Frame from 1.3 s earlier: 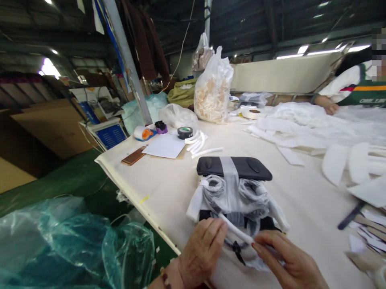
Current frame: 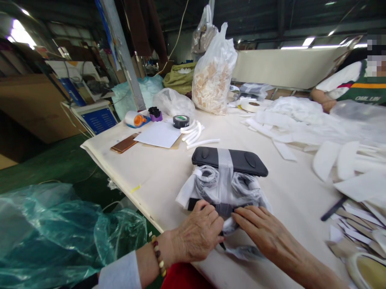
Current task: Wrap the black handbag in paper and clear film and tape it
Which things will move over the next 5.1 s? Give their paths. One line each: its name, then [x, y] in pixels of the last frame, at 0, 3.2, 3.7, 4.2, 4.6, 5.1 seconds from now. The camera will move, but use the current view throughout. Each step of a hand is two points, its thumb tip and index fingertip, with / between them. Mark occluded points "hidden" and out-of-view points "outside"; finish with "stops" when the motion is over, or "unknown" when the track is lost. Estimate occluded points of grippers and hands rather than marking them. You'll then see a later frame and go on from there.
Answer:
white foam tube strip: [229, 226] hidden [236, 219] [238, 214] [233, 216] [226, 218]
small brown and white cardboard piece: hidden outside [317, 241] [240, 236] [239, 226] [226, 207]
right hand: [245, 227]/[231, 220] outside unknown

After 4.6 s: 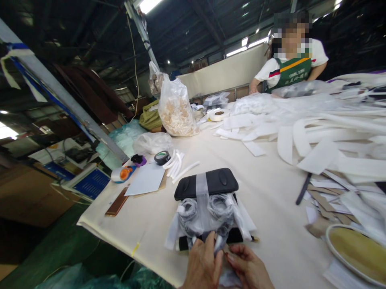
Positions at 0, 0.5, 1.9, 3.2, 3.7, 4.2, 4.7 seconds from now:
white foam tube strip: [218, 242] [216, 246] [195, 245] [197, 247] stops
small brown and white cardboard piece: [226, 250] [213, 235] [223, 244] [225, 245] [223, 243] stops
left hand: [216, 252]/[215, 233] [216, 249]/[205, 228] [219, 253]/[225, 244] [222, 253]/[226, 244] [222, 252]/[225, 242] [220, 246]/[222, 243] [222, 251]/[223, 238]
right hand: [227, 256]/[233, 254] [223, 252]/[229, 248] [226, 245]/[226, 241] [229, 247]/[230, 242] [229, 245]/[229, 241] [228, 243]/[228, 240] [227, 242]/[230, 241]

